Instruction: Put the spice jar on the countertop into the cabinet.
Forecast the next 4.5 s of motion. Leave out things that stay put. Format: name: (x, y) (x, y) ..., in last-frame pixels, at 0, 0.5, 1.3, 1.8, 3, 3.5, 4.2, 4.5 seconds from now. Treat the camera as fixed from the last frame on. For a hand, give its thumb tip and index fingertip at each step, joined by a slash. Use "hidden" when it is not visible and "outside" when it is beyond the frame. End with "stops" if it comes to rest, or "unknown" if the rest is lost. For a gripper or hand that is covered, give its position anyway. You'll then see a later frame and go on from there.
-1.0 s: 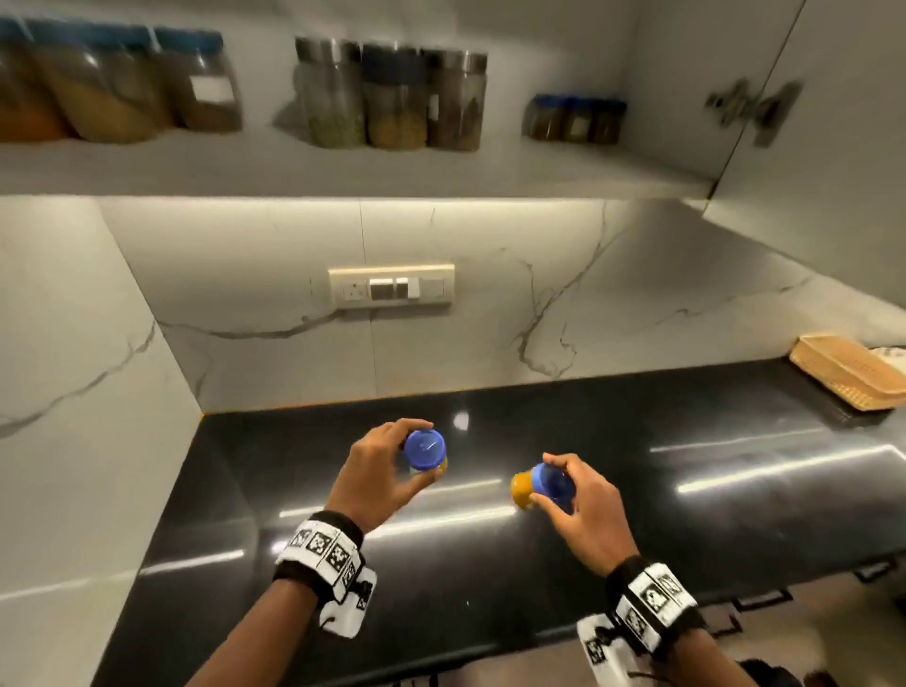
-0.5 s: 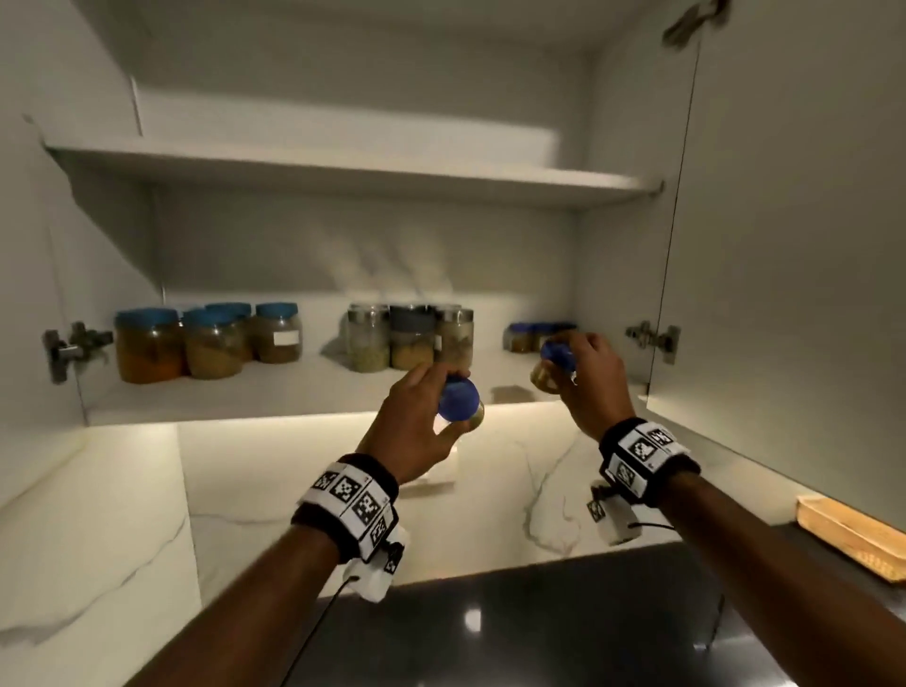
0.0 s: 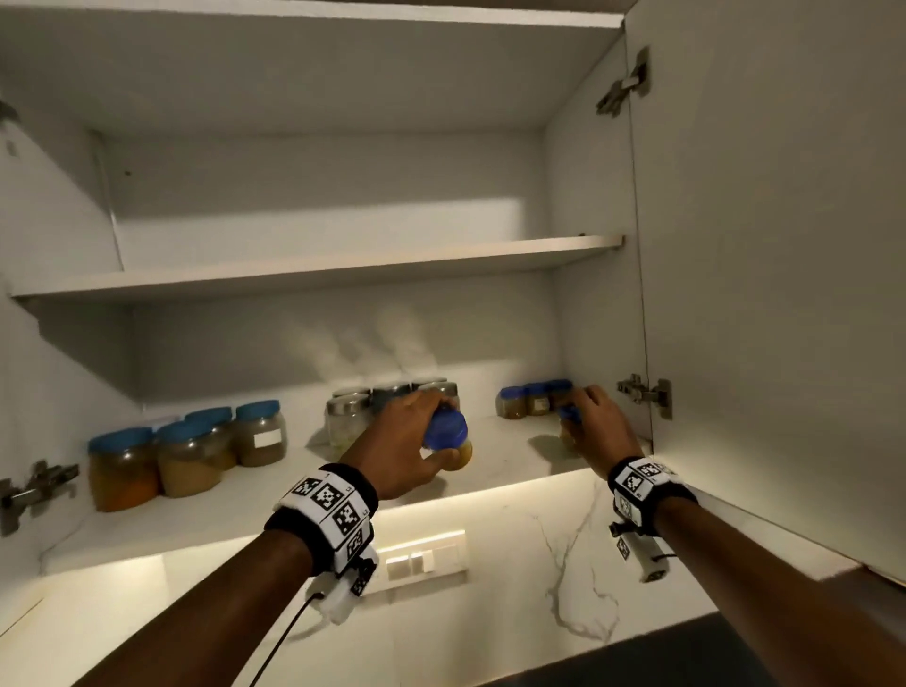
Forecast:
small blue-lidded spice jar: (447, 438) (526, 394) (562, 402) hidden (546, 405) stops
small blue-lidded spice jar: (569, 421) (585, 424) (583, 424) (583, 422) hidden hidden hidden (574, 402)
left hand: (459, 458)/(454, 417) (523, 401)/(522, 375) (551, 399)/(552, 386) (575, 390)/(560, 385) (419, 520)/(400, 493) (409, 520)/(397, 493) (409, 522)/(399, 497) (408, 554)/(400, 492)
right hand: (569, 425)/(568, 407) (584, 425)/(580, 409) (583, 426)/(582, 408) (584, 424)/(580, 406) (549, 402)/(550, 393) (530, 394)/(538, 383) (513, 392)/(528, 382) (434, 528)/(438, 468)

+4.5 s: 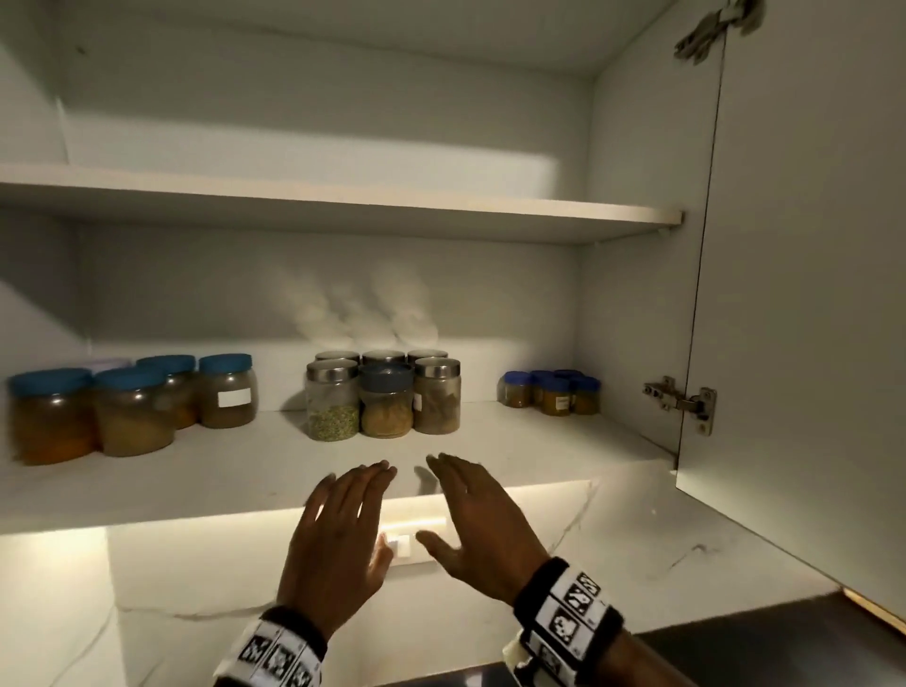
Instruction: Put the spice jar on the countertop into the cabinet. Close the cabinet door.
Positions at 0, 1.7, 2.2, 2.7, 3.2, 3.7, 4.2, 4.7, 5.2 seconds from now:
cabinet door with figure drawing: hidden outside outside outside outside outside (52, 180) (124, 220) (116, 221)
cabinet door with printed QR sheet: (807, 290) (807, 290) (807, 290) (860, 239) outside (713, 171) (602, 208) (573, 239) (572, 241)

